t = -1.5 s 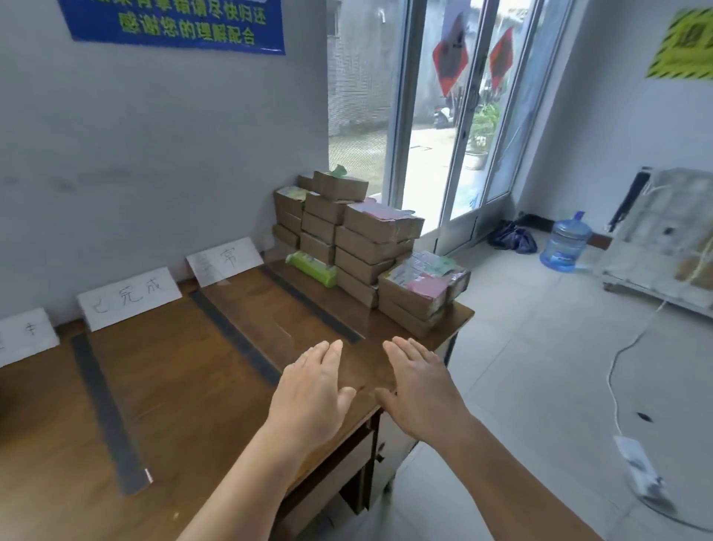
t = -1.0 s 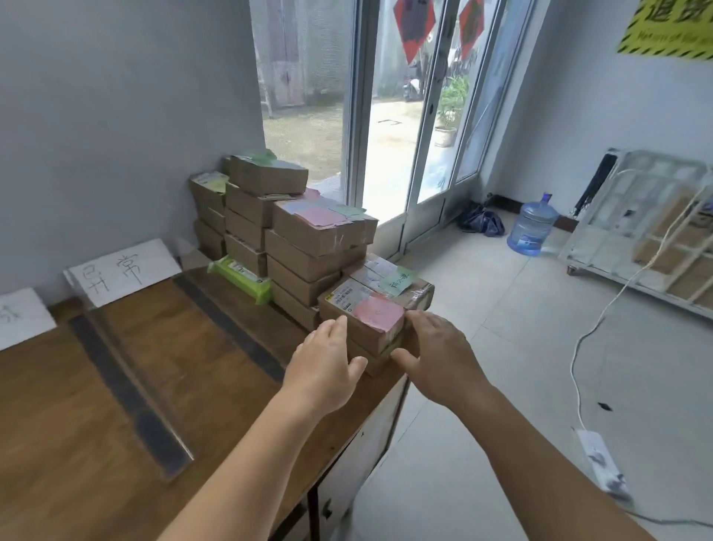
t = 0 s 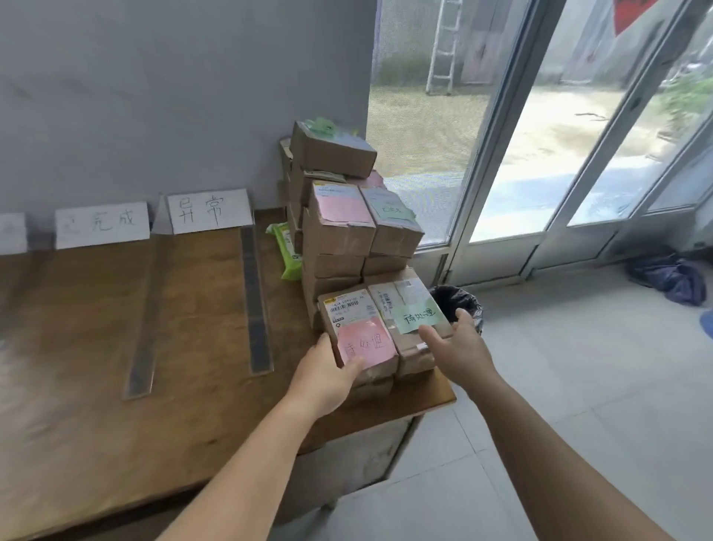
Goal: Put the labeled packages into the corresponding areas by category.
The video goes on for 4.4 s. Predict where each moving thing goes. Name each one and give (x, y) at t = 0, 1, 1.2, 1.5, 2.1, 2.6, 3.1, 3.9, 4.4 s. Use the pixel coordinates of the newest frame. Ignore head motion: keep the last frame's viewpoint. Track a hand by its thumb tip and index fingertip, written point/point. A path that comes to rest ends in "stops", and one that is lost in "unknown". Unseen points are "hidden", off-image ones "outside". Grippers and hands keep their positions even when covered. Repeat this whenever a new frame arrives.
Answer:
box with pink 待处理 note: (356, 334) (314, 348) (242, 351) (7, 424) outside outside outside outside outside
larger box with green 待处理 note: (410, 320) (389, 327) (333, 325) (159, 371) outside outside outside outside outside
left hand: (363, 351)/(334, 330) (309, 391)/(270, 344) (228, 412)/(185, 355) outside unknown
right hand: (421, 325)/(457, 307) (418, 373)/(422, 345) (361, 384)/(364, 349) (188, 452)/(201, 403) outside outside outside outside outside

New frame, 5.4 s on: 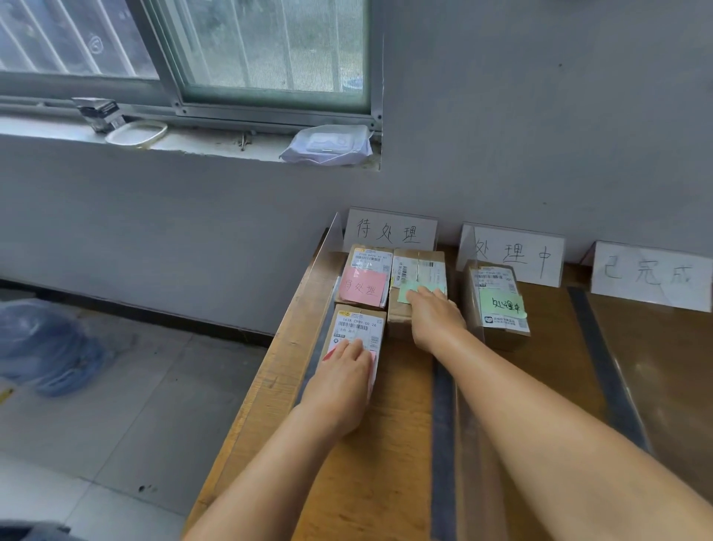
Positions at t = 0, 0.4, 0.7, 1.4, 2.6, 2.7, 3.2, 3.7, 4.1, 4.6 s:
left hand: (373, 375)/(377, 343) (374, 391)/(373, 342) (383, 433)/(391, 368) outside unknown
right hand: (418, 324)/(408, 293) (410, 338)/(417, 286) (433, 412)/(453, 345) outside unknown

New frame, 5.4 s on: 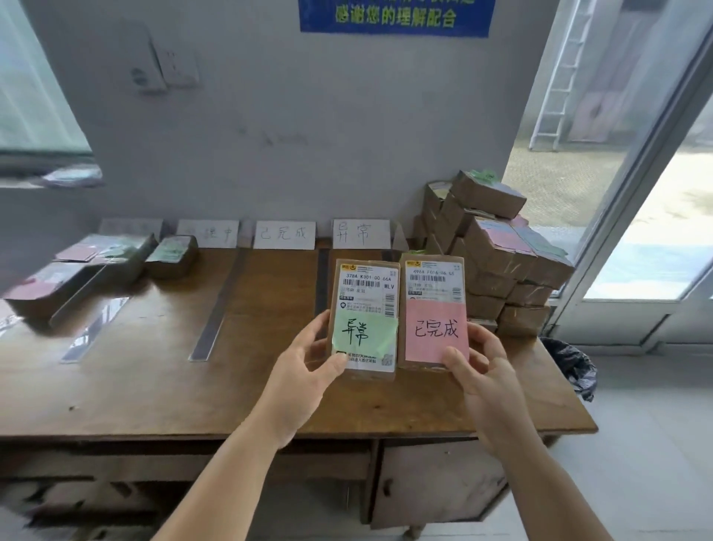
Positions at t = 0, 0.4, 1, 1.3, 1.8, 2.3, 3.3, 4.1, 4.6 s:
box with green 异常 note: (364, 318) (283, 296) (234, 208) (233, 195) (236, 208) (280, 200) (349, 257) (345, 250) (344, 253)
box with pink 已完成 note: (433, 312) (351, 289) (290, 229) (275, 257) (268, 265) (259, 243) (271, 259) (259, 254) (257, 257)
left hand: (347, 353)/(334, 310) (260, 328)/(244, 288) (221, 227)/(204, 207) (224, 211)/(211, 192) (222, 219)/(213, 204) (268, 213)/(258, 197) (280, 271)/(283, 256) (258, 268)/(266, 253) (283, 261)/(275, 238)
right hand: (441, 349)/(455, 324) (362, 315)/(369, 298) (297, 235)/(310, 227) (286, 256)/(299, 249) (279, 264)/(292, 261) (283, 207)/(293, 199) (356, 257)/(363, 249) (344, 266)/(346, 246) (345, 262)/(353, 236)

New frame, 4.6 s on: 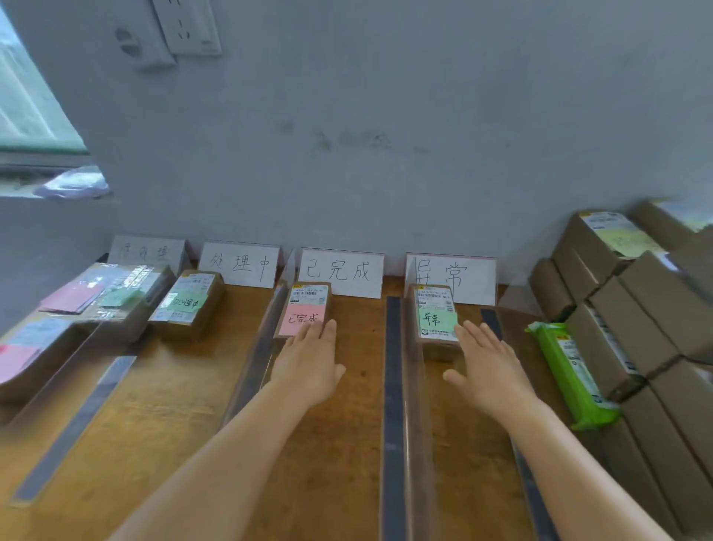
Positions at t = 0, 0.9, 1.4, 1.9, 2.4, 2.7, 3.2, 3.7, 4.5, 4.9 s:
box with pink 待处理 note: hidden outside outside outside outside outside outside outside (240, 384) (260, 300)
box with green 已完成 note: hidden outside outside outside outside outside outside outside (341, 392) (356, 304)
left hand: (343, 356)/(331, 310) outside outside outside outside outside outside outside (194, 455)/(179, 385) (231, 325)/(222, 293)
right hand: (443, 363)/(457, 314) outside outside outside outside outside outside outside (372, 424)/(394, 386) (370, 319)/(391, 305)

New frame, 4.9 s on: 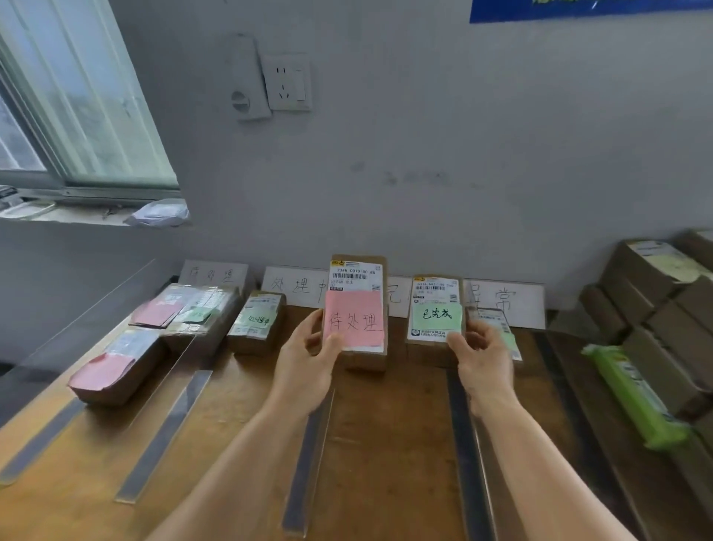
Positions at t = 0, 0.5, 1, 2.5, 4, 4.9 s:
box with pink 待处理 note: (356, 311) (347, 305) (343, 308) (155, 354) (162, 362) (177, 371)
box with green 已完成 note: (436, 318) (411, 336) stops
left hand: (341, 330)/(327, 304) (334, 318)/(318, 297) (326, 323)/(315, 301) (101, 366)/(106, 357) (141, 365)/(140, 328) outside/(463, 450)
right hand: (449, 331)/(465, 320) (424, 343)/(438, 333) (411, 307)/(428, 294) (109, 386)/(115, 354) (139, 367)/(152, 317) outside/(539, 482)

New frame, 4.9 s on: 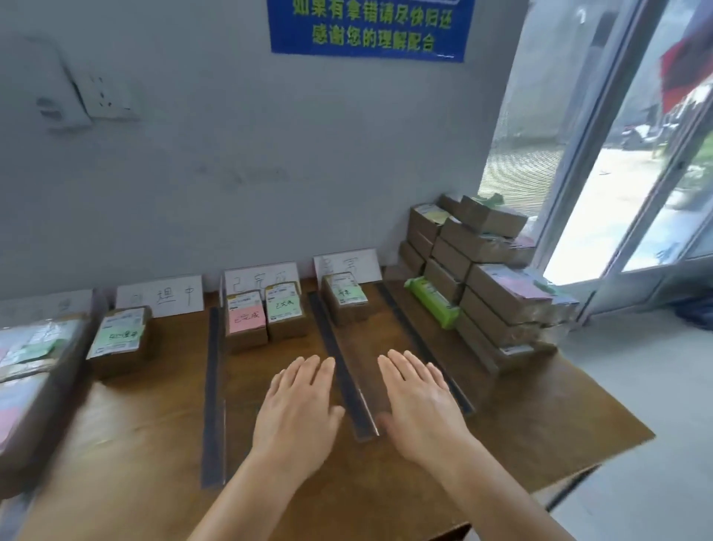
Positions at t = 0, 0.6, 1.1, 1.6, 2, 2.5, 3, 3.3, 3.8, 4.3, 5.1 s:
box with pink 处理中 note: (507, 292) (507, 292) (507, 292) (508, 293) (505, 295) (513, 291) (520, 294) (522, 290) (496, 283) (390, 325) (215, 346)
box with curled green 已完成 note: (550, 297) (550, 297) (550, 297) (550, 297) (547, 292) (554, 290) (565, 288) (572, 279) (546, 265) (451, 299) (295, 324)
left hand: (345, 389)/(331, 338) (514, 338)/(496, 295) (525, 288)/(496, 262) (521, 284)/(485, 277) (520, 288)/(493, 290) (527, 287)/(501, 283) (537, 303)/(510, 290) (544, 304)/(513, 289) (525, 303)/(489, 286) (404, 366)/(381, 341) (200, 386)/(172, 362)
right hand: (373, 402)/(378, 340) (539, 357)/(558, 311) (560, 297)/(577, 273) (567, 288)/(576, 282) (564, 294)/(560, 304) (573, 290)/(566, 296) (581, 287)/(584, 294) (573, 290)/(588, 283) (549, 282)/(564, 267) (452, 325)/(477, 297) (299, 340)/(327, 315)

